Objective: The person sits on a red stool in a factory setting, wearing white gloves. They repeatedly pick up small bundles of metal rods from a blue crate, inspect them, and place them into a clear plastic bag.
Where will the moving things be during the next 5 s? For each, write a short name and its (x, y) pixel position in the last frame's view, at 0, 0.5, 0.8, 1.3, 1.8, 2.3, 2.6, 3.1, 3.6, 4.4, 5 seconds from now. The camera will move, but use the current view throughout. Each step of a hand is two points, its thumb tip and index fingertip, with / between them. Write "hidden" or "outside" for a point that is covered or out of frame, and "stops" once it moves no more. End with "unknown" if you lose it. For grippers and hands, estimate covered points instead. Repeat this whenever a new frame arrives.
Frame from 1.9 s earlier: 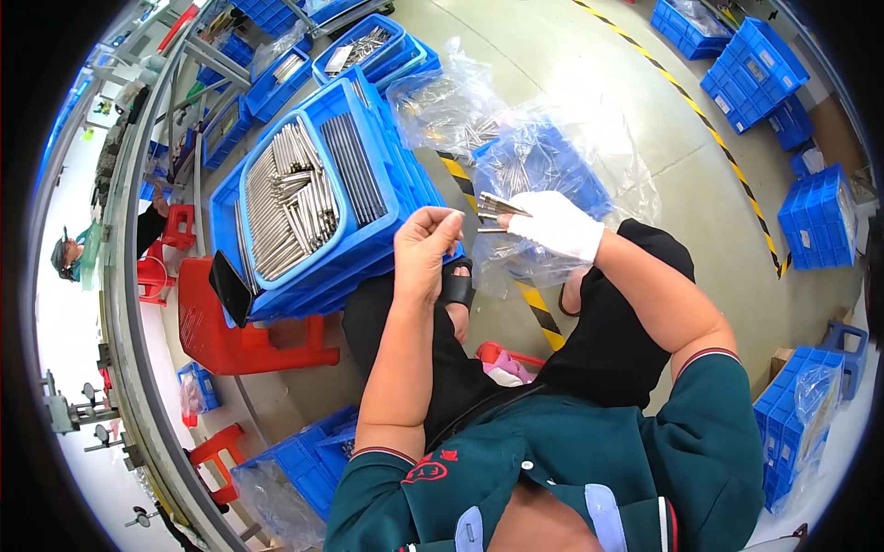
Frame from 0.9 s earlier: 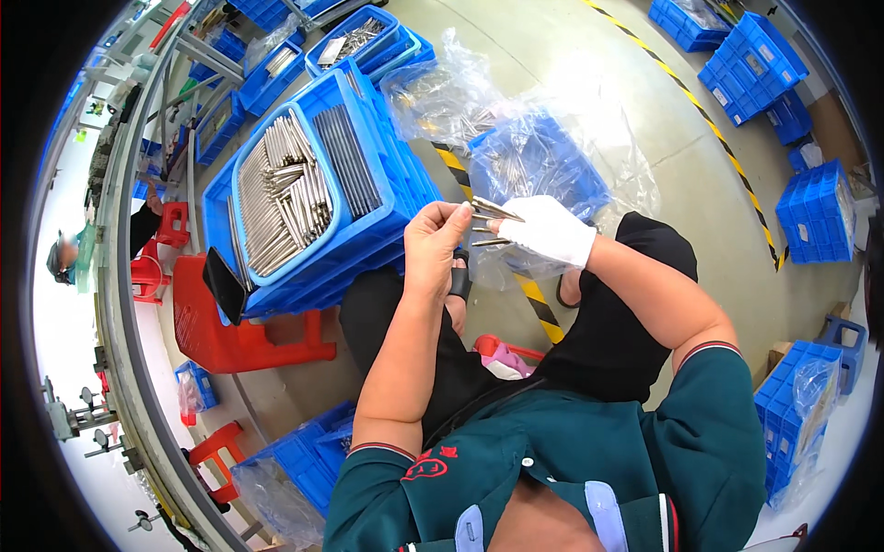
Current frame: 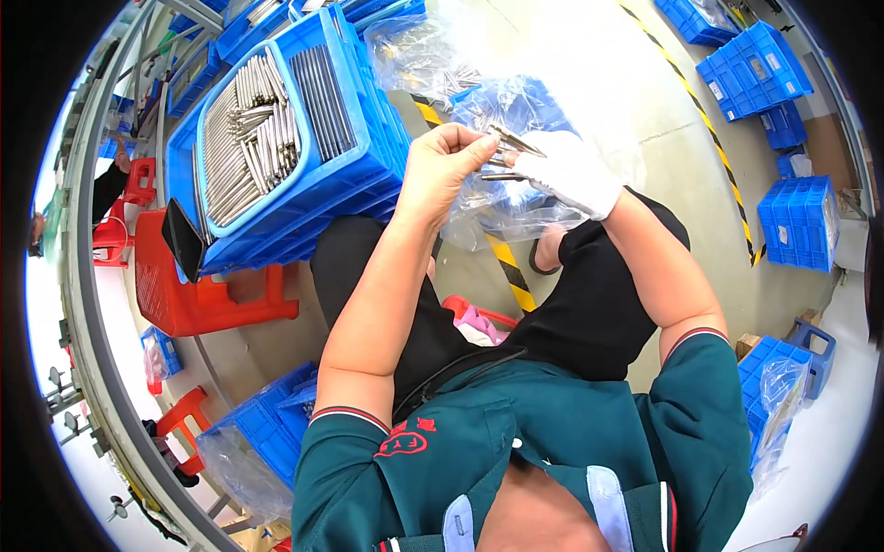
bundle of metal rods: (508, 150) (498, 169) (497, 171) (495, 177) (490, 197) (493, 199) (486, 209) (484, 209) (483, 211) (495, 164) (470, 175)
left hand: (495, 141)/(489, 145) (482, 143)/(479, 149) (480, 153)/(475, 159) (481, 158)/(475, 162) (469, 174)/(468, 181) (453, 166)/(455, 171) (464, 177)/(465, 180) (464, 175)/(466, 179) (464, 172)/(471, 179) (437, 144)/(450, 154) (457, 138)/(477, 121)
right hand: (511, 163)/(513, 164) (504, 174)/(510, 191) (503, 171)/(517, 199) (495, 181)/(510, 202) (489, 203)/(506, 212) (491, 205)/(506, 226) (483, 215)/(503, 231) (480, 213)/(499, 232) (480, 216)/(501, 231) (498, 178)/(498, 196) (448, 128)/(447, 126)

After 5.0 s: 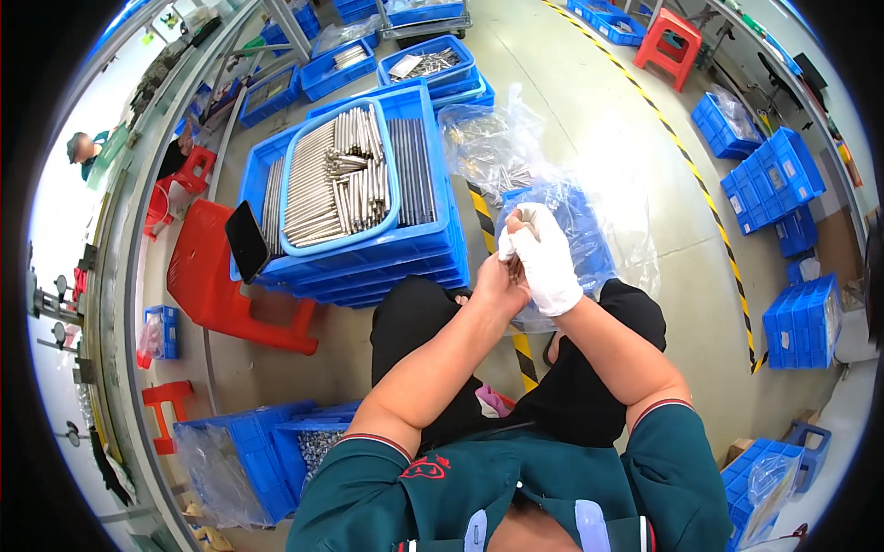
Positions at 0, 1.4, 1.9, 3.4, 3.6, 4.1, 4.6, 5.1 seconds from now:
bundle of metal rods: (517, 266) (513, 245) (515, 247) (519, 251) (518, 250) (519, 259) stops
left hand: (510, 233)/(528, 222) (478, 226)/(485, 242) (477, 233)/(485, 245) (489, 246)/(495, 254) (495, 249)/(496, 256) (492, 248)/(495, 256) (483, 245)/(483, 252) (499, 254)/(495, 259)
right hand: (511, 225)/(509, 223) (516, 258)/(514, 275) (519, 261)/(519, 272) (523, 263)/(529, 265) (522, 263)/(528, 265) (524, 273)/(532, 280) (526, 272)/(530, 278) (516, 270)/(524, 277)

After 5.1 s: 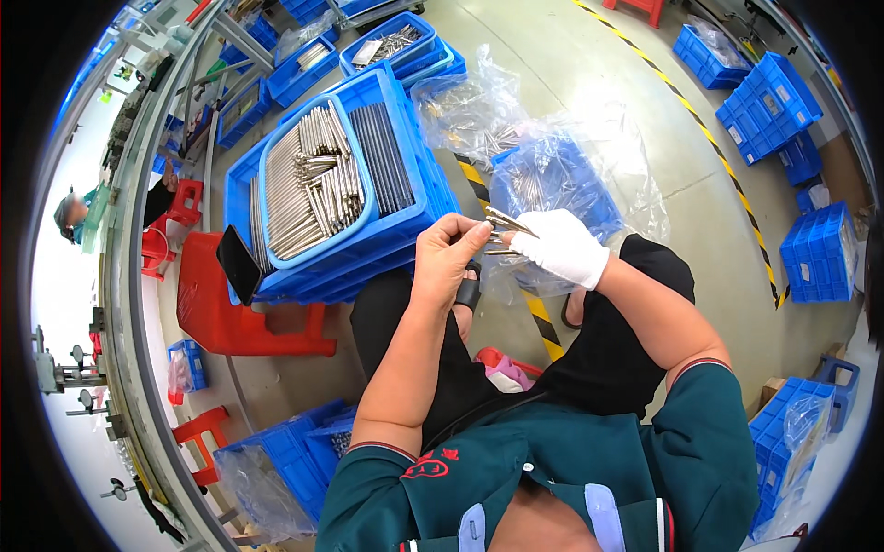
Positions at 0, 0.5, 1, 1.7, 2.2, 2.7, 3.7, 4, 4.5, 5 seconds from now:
bundle of metal rods: (506, 232) (509, 235) (501, 250) (501, 245) (499, 250) (506, 255) (512, 260) (507, 269) (507, 268) (498, 267)
left hand: (487, 226)/(485, 231) (468, 217)/(468, 223) (486, 230)/(485, 233) (479, 228)/(490, 225) (482, 230)/(483, 237) (485, 238)/(488, 238) (476, 223)/(479, 227) (484, 233)/(488, 235) (473, 227)/(475, 228) (483, 218)/(497, 230)
right hand: (507, 240)/(519, 244) (512, 241)/(523, 246) (505, 253)/(521, 267) (505, 249)/(518, 256) (505, 253)/(519, 260) (509, 250)/(517, 258) (511, 258)/(529, 263) (506, 268)/(524, 272) (507, 265)/(528, 272) (483, 294)/(486, 276)

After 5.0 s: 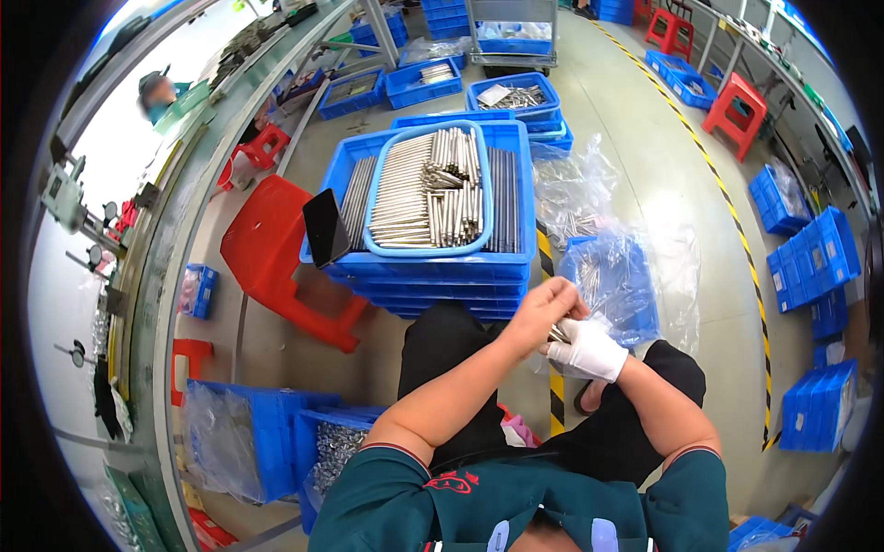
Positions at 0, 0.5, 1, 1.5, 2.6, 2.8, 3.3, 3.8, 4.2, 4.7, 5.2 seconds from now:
bundle of metal rods: (559, 333) (570, 251) (483, 162) (480, 186) (481, 210) (476, 209) (476, 209) hidden hidden hidden hidden
left hand: (573, 287)/(579, 301) (539, 270)/(546, 291) (547, 277)/(551, 296) (549, 279)/(556, 286) (556, 282)/(557, 300) (558, 289)/(560, 302) (568, 291)/(565, 306) (568, 299)/(566, 314) (573, 304)/(572, 320) (568, 312)/(566, 328) (564, 305)/(564, 321)
right hand: (545, 350)/(549, 337) (535, 233)/(549, 250) (466, 168)/(475, 175) (478, 183)/(474, 169) (479, 205)/(476, 196) (479, 210)/(480, 206) (497, 200)/(496, 191) (632, 307)/(633, 308) (624, 332)/(624, 332) (585, 287)/(591, 293) (583, 291)/(584, 295)

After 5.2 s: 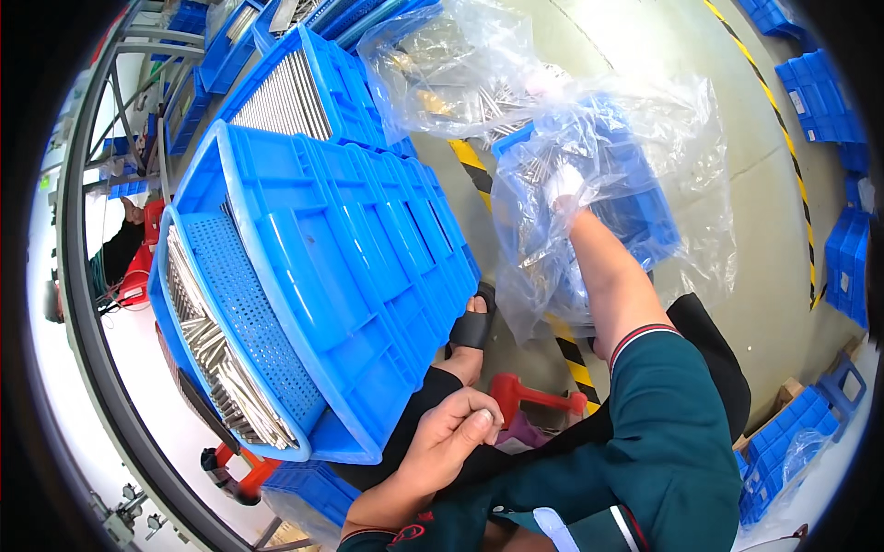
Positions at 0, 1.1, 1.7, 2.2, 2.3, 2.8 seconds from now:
bundle of metal rods: hidden hidden (622, 232) (563, 423) (536, 439) (499, 427)
left hand: (487, 415)/(500, 418) (504, 444)/(513, 446) (495, 446)/(506, 446) (460, 434)/(478, 432) (455, 436)/(475, 434) (451, 429)/(469, 434)
right hand: (546, 175)/(550, 177) (615, 223)/(617, 220) (629, 235)/(632, 229) (561, 442)/(573, 431) (541, 459)/(554, 441) (517, 439)/(527, 415)

